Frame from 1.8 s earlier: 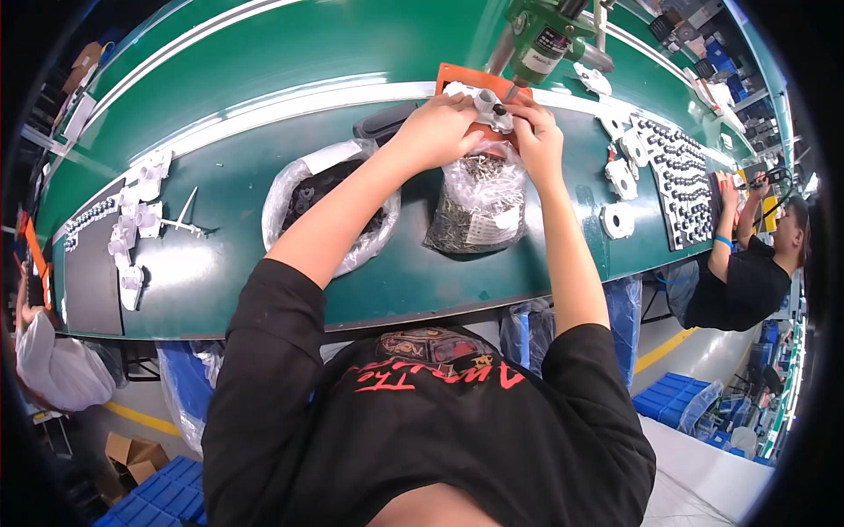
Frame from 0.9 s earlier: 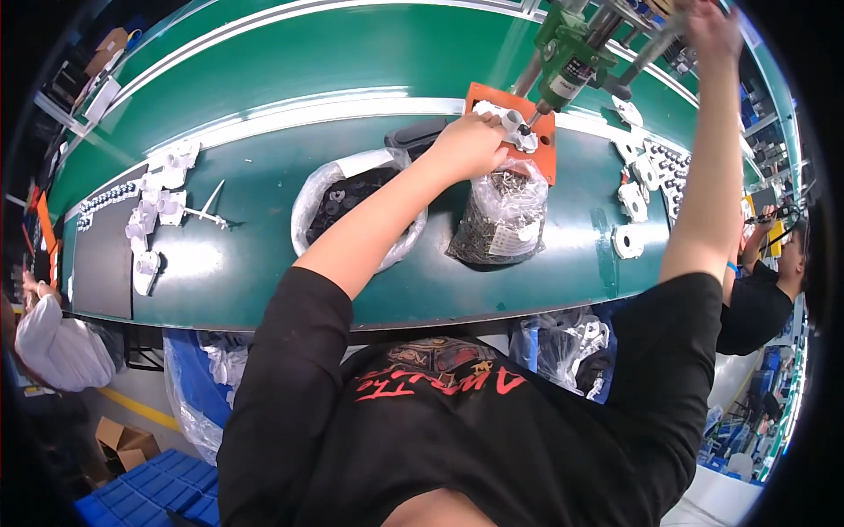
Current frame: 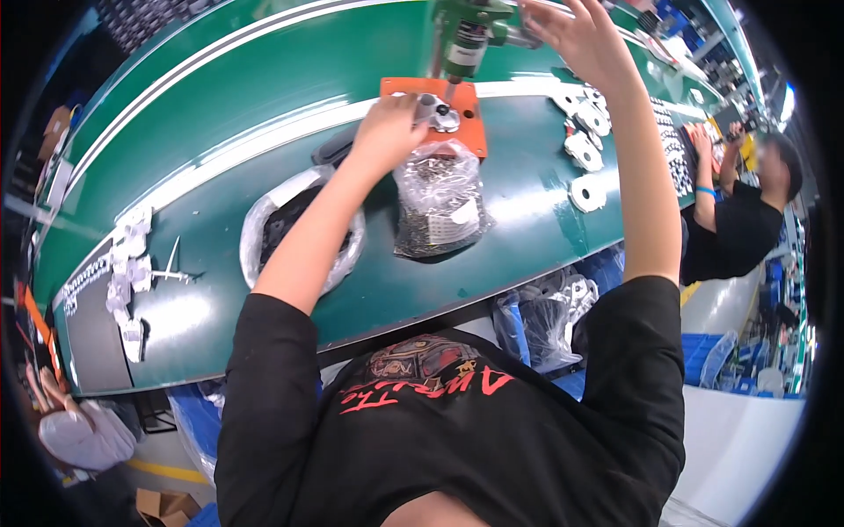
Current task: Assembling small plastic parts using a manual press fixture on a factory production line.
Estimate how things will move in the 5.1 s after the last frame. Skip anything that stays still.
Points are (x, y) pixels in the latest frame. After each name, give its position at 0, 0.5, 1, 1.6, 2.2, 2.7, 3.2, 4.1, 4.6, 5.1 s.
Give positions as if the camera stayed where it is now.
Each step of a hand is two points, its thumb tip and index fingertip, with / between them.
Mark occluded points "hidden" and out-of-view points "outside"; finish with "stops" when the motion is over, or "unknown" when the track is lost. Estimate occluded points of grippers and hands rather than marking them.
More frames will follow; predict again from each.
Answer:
white plastic housing assembly: (433, 113) (425, 81) (424, 23) (424, 23) (424, 23) (424, 23) (424, 23) (424, 23) (424, 23) hidden
metal press lever with red grip: (525, 24) (524, 5) stops
round white plastic cover: (588, 194) (583, 193) (569, 197) (541, 175) (421, 253) (429, 260) (447, 247) (437, 111) (430, 113) (422, 114)
white plastic housing with tube: (132, 339) (132, 339) (132, 339) (130, 327) (399, 270) (411, 270) (428, 238) (432, 105) (427, 108) (421, 109)
left hand: (428, 120)/(419, 100) (424, 96)/(411, 62) (203, 158)/(182, 139) (129, 326)/(126, 321) (388, 285)/(384, 252) (405, 294)/(399, 256) (410, 279)/(404, 252) (420, 117)/(414, 116) (416, 120)/(413, 114) (335, 238)/(323, 232)
right hand: outside (569, 210)/(577, 183) (560, 207)/(577, 179) (537, 185)/(544, 154) (413, 328)/(425, 211) (435, 307)/(417, 215) (474, 228)/(419, 213) (428, 176)/(427, 160) (429, 172)/(430, 159) (433, 161)/(437, 154)

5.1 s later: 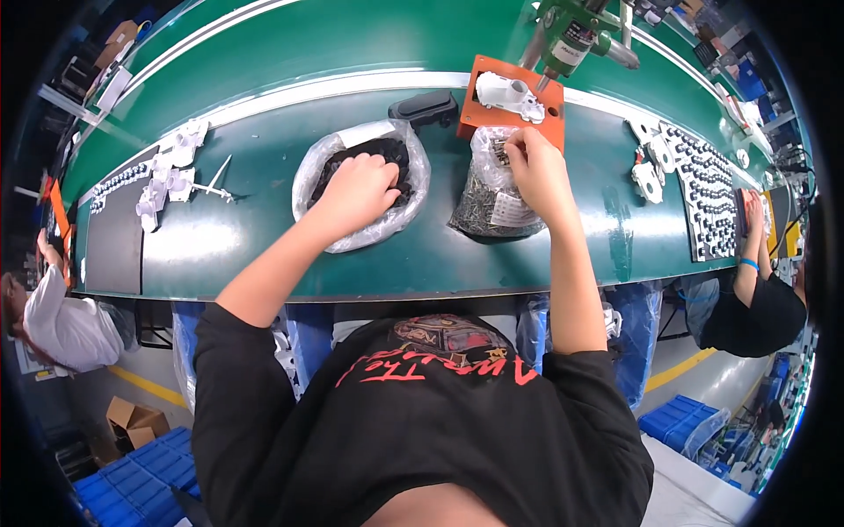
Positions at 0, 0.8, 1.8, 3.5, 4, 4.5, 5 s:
metal press lever with red grip: (626, 22) (626, 22) (626, 22) (626, 22) (626, 10) (689, 56) (690, 60)
small black plastic piece: (392, 180) (524, 66) (519, 102) (533, 103) stops
small metal pin: (509, 144) (569, 145) (560, 102) hidden hidden hidden hidden
left hand: (395, 194)/(384, 185) (518, 58)/(508, 57) (521, 94)/(513, 78) (508, 121)/(514, 108) (501, 117)/(508, 101) (511, 121)/(518, 105) (507, 99)/(503, 81)
right hand: (510, 145)/(514, 141) (571, 150)/(572, 144) (563, 103)/(564, 100) (668, 20)/(656, 19) outside unknown

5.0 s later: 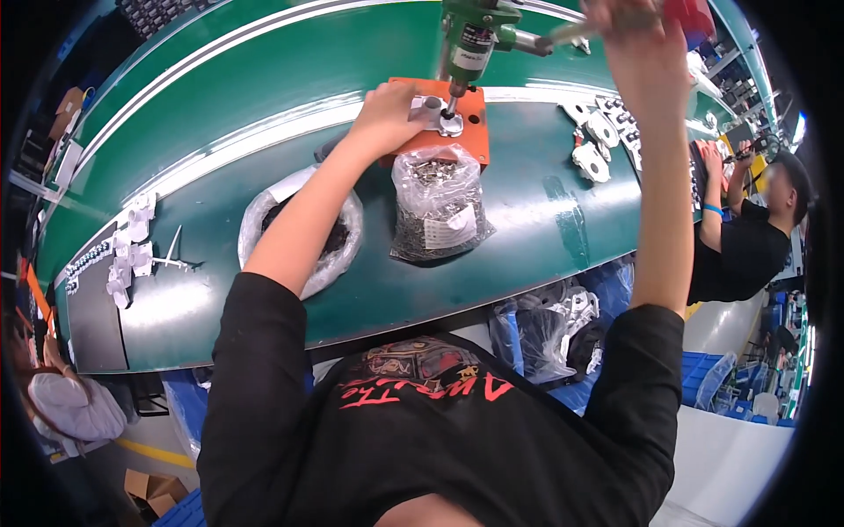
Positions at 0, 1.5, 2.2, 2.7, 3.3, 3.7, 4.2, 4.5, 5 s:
metal press lever with red grip: (587, 26) (512, 15) stops
round white plastic cover: (434, 119) (391, 51) (391, 51) (391, 51) (391, 51) (391, 51) (391, 51) hidden hidden
white plastic housing with tube: (431, 113) (391, 49) (391, 49) (391, 49) (391, 49) (391, 49) (391, 49) hidden hidden
round white plastic cover: (591, 162) (587, 163) (354, 233) (375, 249) (369, 167) (432, 112) (421, 121) stops
white plastic housing with tube: (120, 277) (127, 281) (245, 247) (347, 278) (355, 169) (429, 106) (418, 117) stops
small metal pin: hidden hidden hidden hidden hidden hidden hidden (426, 149) (492, 170)
left hand: (421, 117)/(415, 98) (135, 263)/(126, 266) (249, 220)/(250, 202) (341, 252)/(349, 230) (349, 198)/(343, 187) (414, 119)/(410, 115) (398, 135)/(394, 126) (331, 218)/(325, 209) (325, 220)/(321, 213)
right hand: outside (597, 164)/(610, 146) (352, 238)/(343, 187) (355, 279)/(360, 198) (419, 166)/(422, 153) (417, 181)/(419, 172) (418, 175)/(420, 168) (436, 148)/(434, 146) (495, 169)/(499, 170)

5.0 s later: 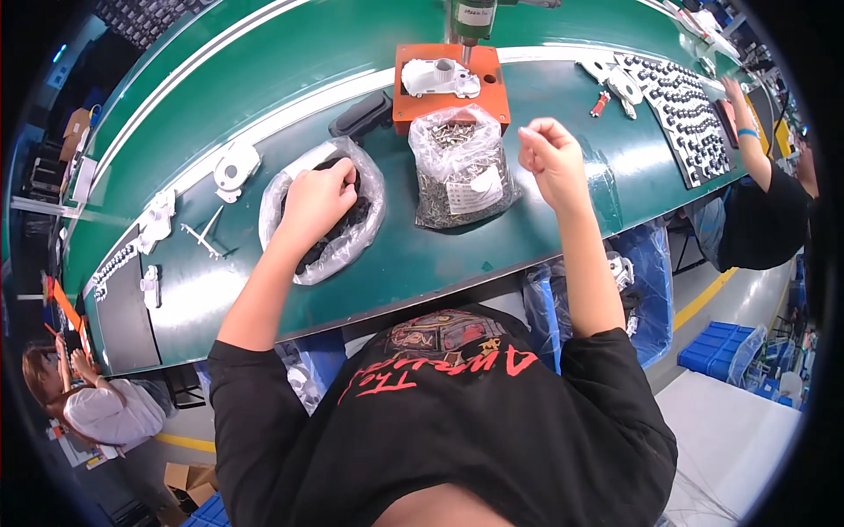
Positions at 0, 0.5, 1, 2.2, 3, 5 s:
small black plastic piece: hidden (356, 179) (361, 93) (459, 73) stops
small metal pin: (521, 130) (515, 172) (518, 163) (523, 150) (467, 66) hidden
left hand: (349, 191)/(345, 184) (353, 186)/(352, 177) (361, 88)/(359, 89) (452, 65)/(451, 54) (438, 104)/(431, 92) (450, 81)/(436, 61)
right hand: (524, 129)/(528, 130) (520, 170)/(520, 171) (528, 167)/(520, 157) (534, 150)/(530, 142) (466, 68)/(471, 63) outside

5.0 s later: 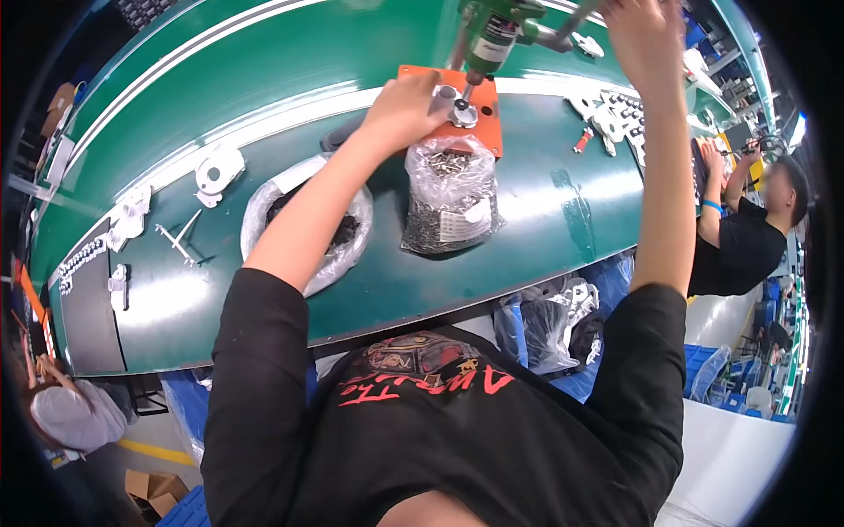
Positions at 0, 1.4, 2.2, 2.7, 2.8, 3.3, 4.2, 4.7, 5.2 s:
metal press lever with red grip: (583, 16) (553, 13) stops
round white plastic cover: (452, 109) (396, 34) stops
white plastic housing with tube: (450, 104) (396, 31) stops
white plastic housing with tube: (219, 173) (260, 175) (314, 206) (321, 222) (318, 224) (427, 242) (416, 282) (392, 213) (442, 103)
round white plastic cover: (608, 124) (547, 137) (581, 167) (537, 208) (561, 190) (482, 242) (430, 271) (409, 217) (445, 109)
coiled white cable: hidden hidden (527, 192) (540, 170) (571, 152) (589, 145) stops
left hand: (445, 109)/(433, 88) (252, 155)/(254, 144) (282, 172)/(309, 166) (288, 187)/(317, 181) (284, 190)/(314, 182) (397, 200)/(420, 204) (406, 220)/(429, 240) (397, 233)/(371, 190) (422, 104)/(426, 97)
right hand: outside (557, 145)/(563, 140) (573, 157)/(579, 142) (542, 187)/(537, 184) (565, 168)/(562, 163) (504, 224)/(496, 217) (454, 242)/(443, 214) (439, 220)/(440, 196) (441, 176)/(440, 169)

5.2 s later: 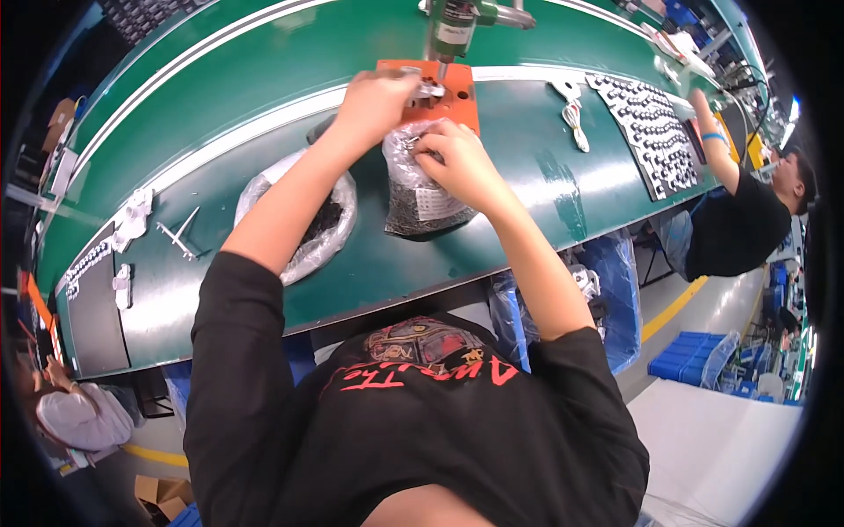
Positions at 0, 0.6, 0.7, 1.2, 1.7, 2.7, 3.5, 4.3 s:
small black plastic piece: hidden hidden hidden hidden hidden (426, 74) (434, 92) (438, 92)
small metal pin: hidden hidden hidden hidden hidden (503, 135) (491, 121) (441, 85)
left hand: (402, 90)/(405, 84) (417, 109)/(417, 97) (404, 120)/(407, 103) (250, 198)/(251, 190) (298, 214)/(291, 200) (420, 65)/(416, 68) (431, 85)/(435, 70) (414, 117)/(415, 98)
right hand: (422, 157)/(421, 150) (426, 152)/(427, 141) (427, 149)/(428, 136) (429, 144)/(430, 137) (433, 141)/(431, 130) (506, 141)/(506, 136) (494, 126)/(494, 120) (443, 86)/(444, 85)

